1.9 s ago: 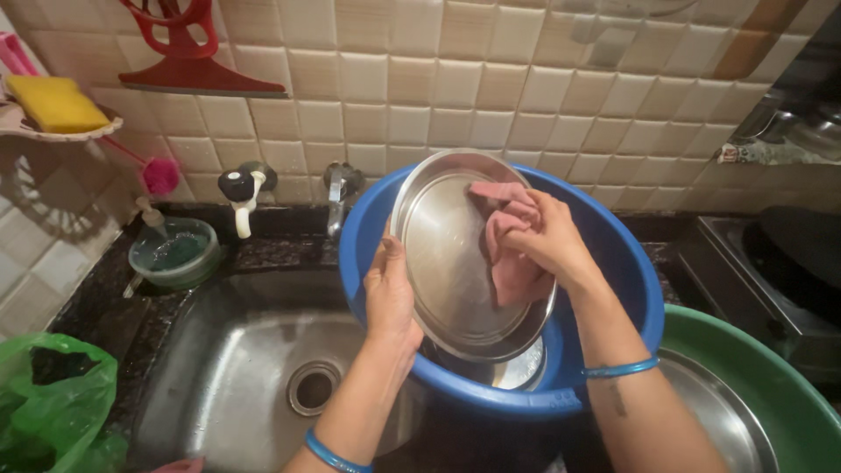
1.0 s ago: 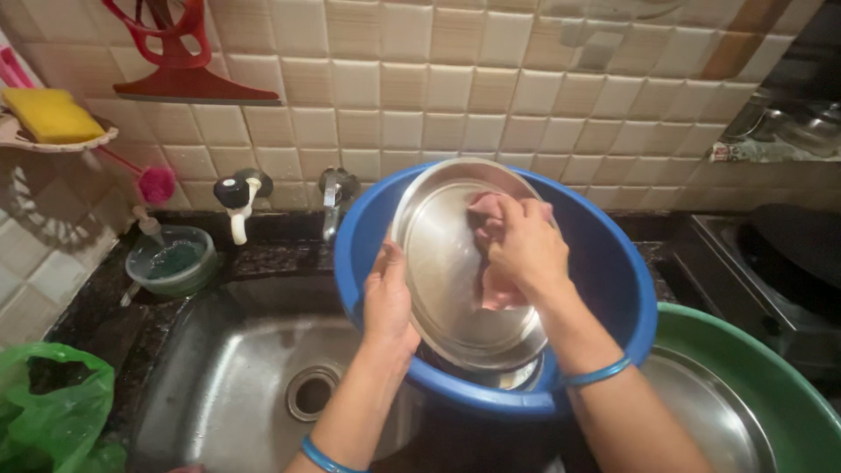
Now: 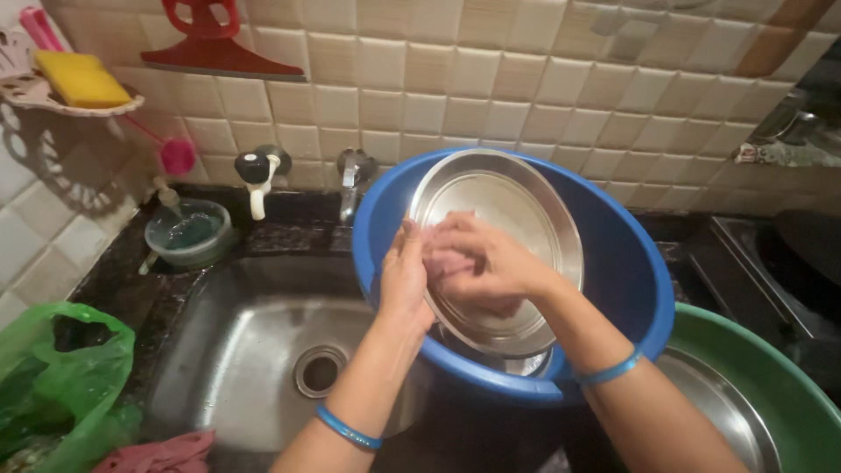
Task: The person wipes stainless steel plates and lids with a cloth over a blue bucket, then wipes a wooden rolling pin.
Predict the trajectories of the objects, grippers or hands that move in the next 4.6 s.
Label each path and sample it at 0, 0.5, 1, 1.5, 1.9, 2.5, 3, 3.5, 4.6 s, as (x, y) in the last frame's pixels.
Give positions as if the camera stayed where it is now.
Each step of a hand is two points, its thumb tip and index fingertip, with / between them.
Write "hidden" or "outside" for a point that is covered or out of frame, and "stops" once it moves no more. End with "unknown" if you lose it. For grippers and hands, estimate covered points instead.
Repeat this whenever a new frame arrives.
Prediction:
round stainless steel plate: (495, 252) (484, 232) (548, 207) (512, 214) (500, 212) (468, 177) (453, 173) (463, 188) (486, 228)
pink cloth: (456, 263) (465, 260) (712, 199) (634, 143) (460, 163) (570, 206) (490, 204) (535, 203) (557, 209)
left hand: (409, 218)/(425, 216) (399, 211)/(406, 187) (460, 227)/(414, 191) (460, 225)/(436, 200) (452, 222)/(435, 222) (425, 210)/(397, 183) (397, 198)/(383, 186) (410, 205)/(397, 191) (405, 200)/(428, 203)
right hand: (451, 290)/(428, 248) (452, 293)/(421, 267) (690, 244)/(678, 166) (615, 173)/(611, 157) (467, 201)/(450, 178) (581, 193)/(576, 175) (477, 216)/(464, 190) (543, 186)/(539, 159) (564, 184)/(558, 152)

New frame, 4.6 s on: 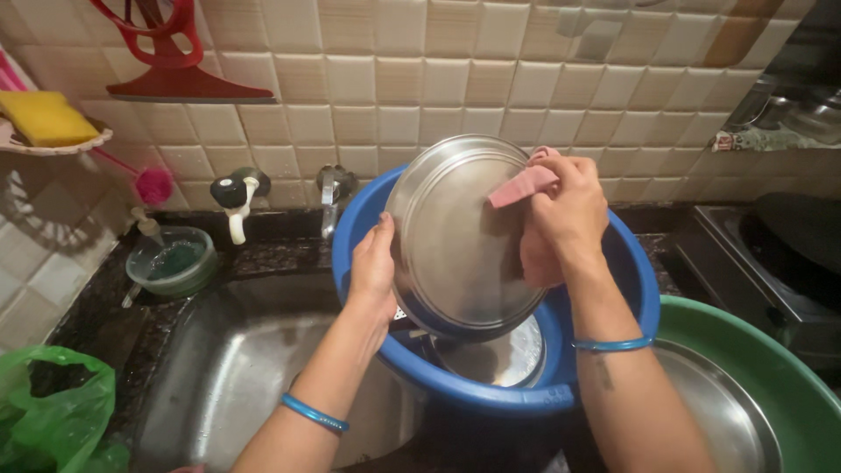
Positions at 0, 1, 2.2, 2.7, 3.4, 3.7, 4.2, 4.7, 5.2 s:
round stainless steel plate: (467, 238) (465, 237) (434, 185) (434, 193) (463, 232) (452, 227) (456, 228) (470, 193) (508, 243)
pink cloth: (534, 214) (538, 215) (474, 254) (444, 275) (435, 240) (512, 232) (473, 243) (565, 215) (651, 189)
left hand: (384, 215)/(408, 216) (385, 213)/(404, 233) (341, 222)/(363, 209) (347, 221)/(368, 213) (371, 219)/(397, 214) (367, 219)/(387, 215) (371, 219)/(391, 216) (342, 221)/(375, 213) (397, 244)/(409, 223)
right hand: (539, 189)/(530, 159) (549, 191)/(556, 152) (503, 229)/(486, 208) (450, 288)/(417, 253) (442, 248)/(428, 214) (529, 208)/(532, 165) (488, 220)/(472, 183) (616, 169)/(595, 152) (689, 160)/(637, 157)

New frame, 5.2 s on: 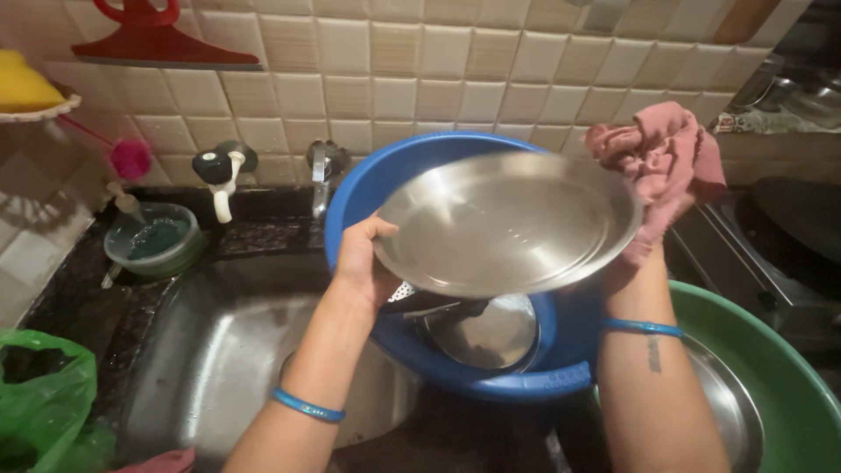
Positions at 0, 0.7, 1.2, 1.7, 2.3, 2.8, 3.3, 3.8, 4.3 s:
round stainless steel plate: (507, 223) (453, 229) (475, 239) (450, 213) (479, 239) (480, 245) (445, 215) (477, 250) (449, 218)
pink cloth: (660, 168) (491, 228) (444, 225) (495, 302) (485, 200) (443, 188) (501, 240) (488, 225) (462, 288)
left hand: (390, 223)/(402, 201) (378, 202)/(385, 179) (377, 195)/(410, 193) (351, 199)/(380, 191) (374, 199)/(412, 196) (395, 204)/(412, 186) (375, 197)/(378, 174) (397, 203)/(409, 184) (363, 198)/(374, 177)
right hand: (702, 138)/(648, 133) (491, 207)/(497, 168) (443, 238)/(419, 185) (489, 294)/(473, 301) (474, 194)/(477, 149) (437, 206)/(418, 184) (499, 225)/(509, 189) (480, 194)/(480, 155) (469, 314)/(437, 304)

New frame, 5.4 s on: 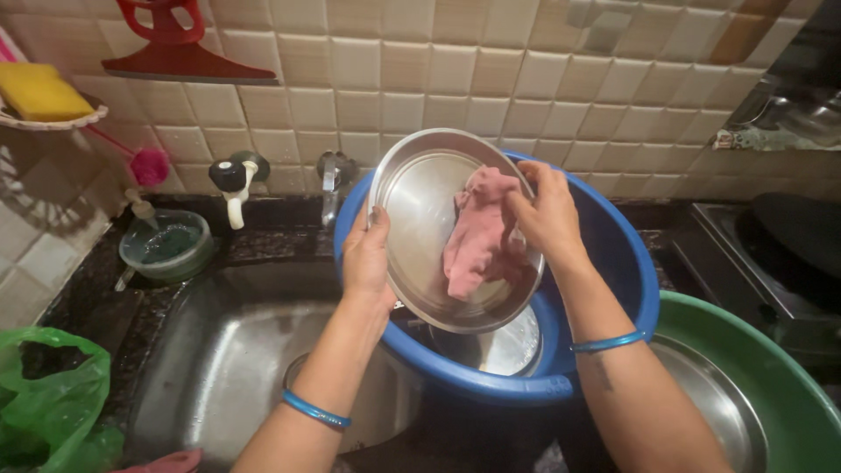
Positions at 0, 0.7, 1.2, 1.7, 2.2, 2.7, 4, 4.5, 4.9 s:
round stainless steel plate: (455, 231) (468, 229) (475, 235) (458, 223) (437, 213) (434, 204) (458, 233) stops
pink cloth: (481, 233) (518, 227) (446, 263) (491, 266) (470, 254) (471, 299) (481, 317) (504, 226) (457, 296)
left hand: (380, 207)/(391, 188) (387, 205)/(396, 187) (384, 206)/(411, 208) (367, 205)/(395, 198) (350, 208)/(371, 198) (350, 204)/(369, 204) (368, 203)/(393, 199) (373, 203)/(398, 197) (373, 203)/(399, 203)
right hand: (507, 197)/(516, 168) (537, 196)/(541, 170) (439, 274)/(413, 228) (493, 252)/(475, 226) (469, 287)/(470, 208) (475, 299)/(437, 268) (475, 327)/(461, 321) (508, 211)/(527, 168) (456, 292)/(420, 263)

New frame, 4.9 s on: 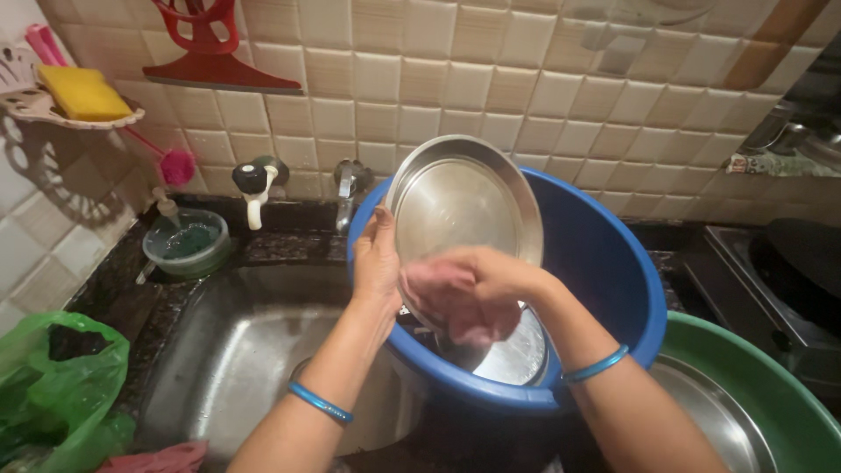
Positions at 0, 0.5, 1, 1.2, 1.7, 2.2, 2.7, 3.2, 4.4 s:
round stainless steel plate: (463, 234) (477, 238) (476, 237) (470, 231) (476, 254) (467, 253) (428, 198) (438, 196) (538, 181)
pink cloth: (460, 300) (513, 221) (467, 330) (497, 328) (443, 229) (509, 212) (480, 281) (437, 298) (633, 309)
left hand: (381, 207)/(406, 208) (395, 209)/(423, 203) (388, 211)/(413, 210) (380, 214)/(408, 206) (424, 235)/(419, 197) (421, 254)/(417, 197) (381, 233)/(353, 181) (373, 210)/(360, 183) (425, 215)/(425, 192)
right hand: (459, 296)/(425, 267) (517, 203)/(527, 166) (466, 311)/(433, 305) (474, 307)/(456, 310) (448, 231)/(441, 188) (520, 199)/(523, 159) (471, 275)/(457, 254) (424, 303)/(415, 265) (637, 257)/(629, 243)

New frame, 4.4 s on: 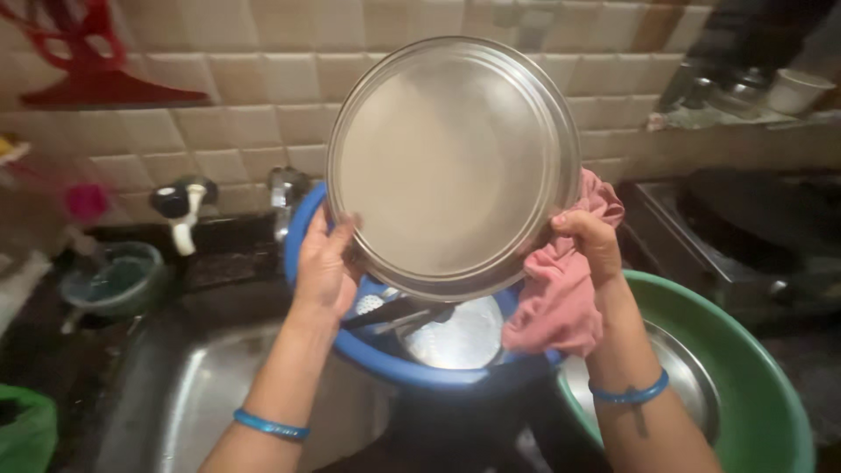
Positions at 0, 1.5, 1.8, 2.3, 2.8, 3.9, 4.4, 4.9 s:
round stainless steel plate: (453, 168) (649, 336) (647, 353) (731, 380) stops
pink cloth: (565, 279) (709, 453) (738, 461) (774, 454) (681, 292) (560, 302) (516, 306) (515, 284)
dark wooden rolling pin: hidden (421, 293) (421, 293) (421, 293) (421, 293) (482, 286) (461, 272) (486, 239)
left hand: (351, 215)/(349, 191) (608, 414)/(618, 401) (613, 424)/(613, 421) (688, 435)/(699, 403) (645, 280)/(652, 225) (413, 319)/(411, 310) (413, 277)/(404, 269) (451, 191)/(436, 198)
right hand: (562, 229)/(555, 216) (701, 409)/(689, 362) (717, 425)/(707, 403) (748, 430)/(715, 383) (677, 269)/(676, 214) (549, 286)/(534, 247) (501, 293)/(487, 260) (510, 263)/(508, 221)

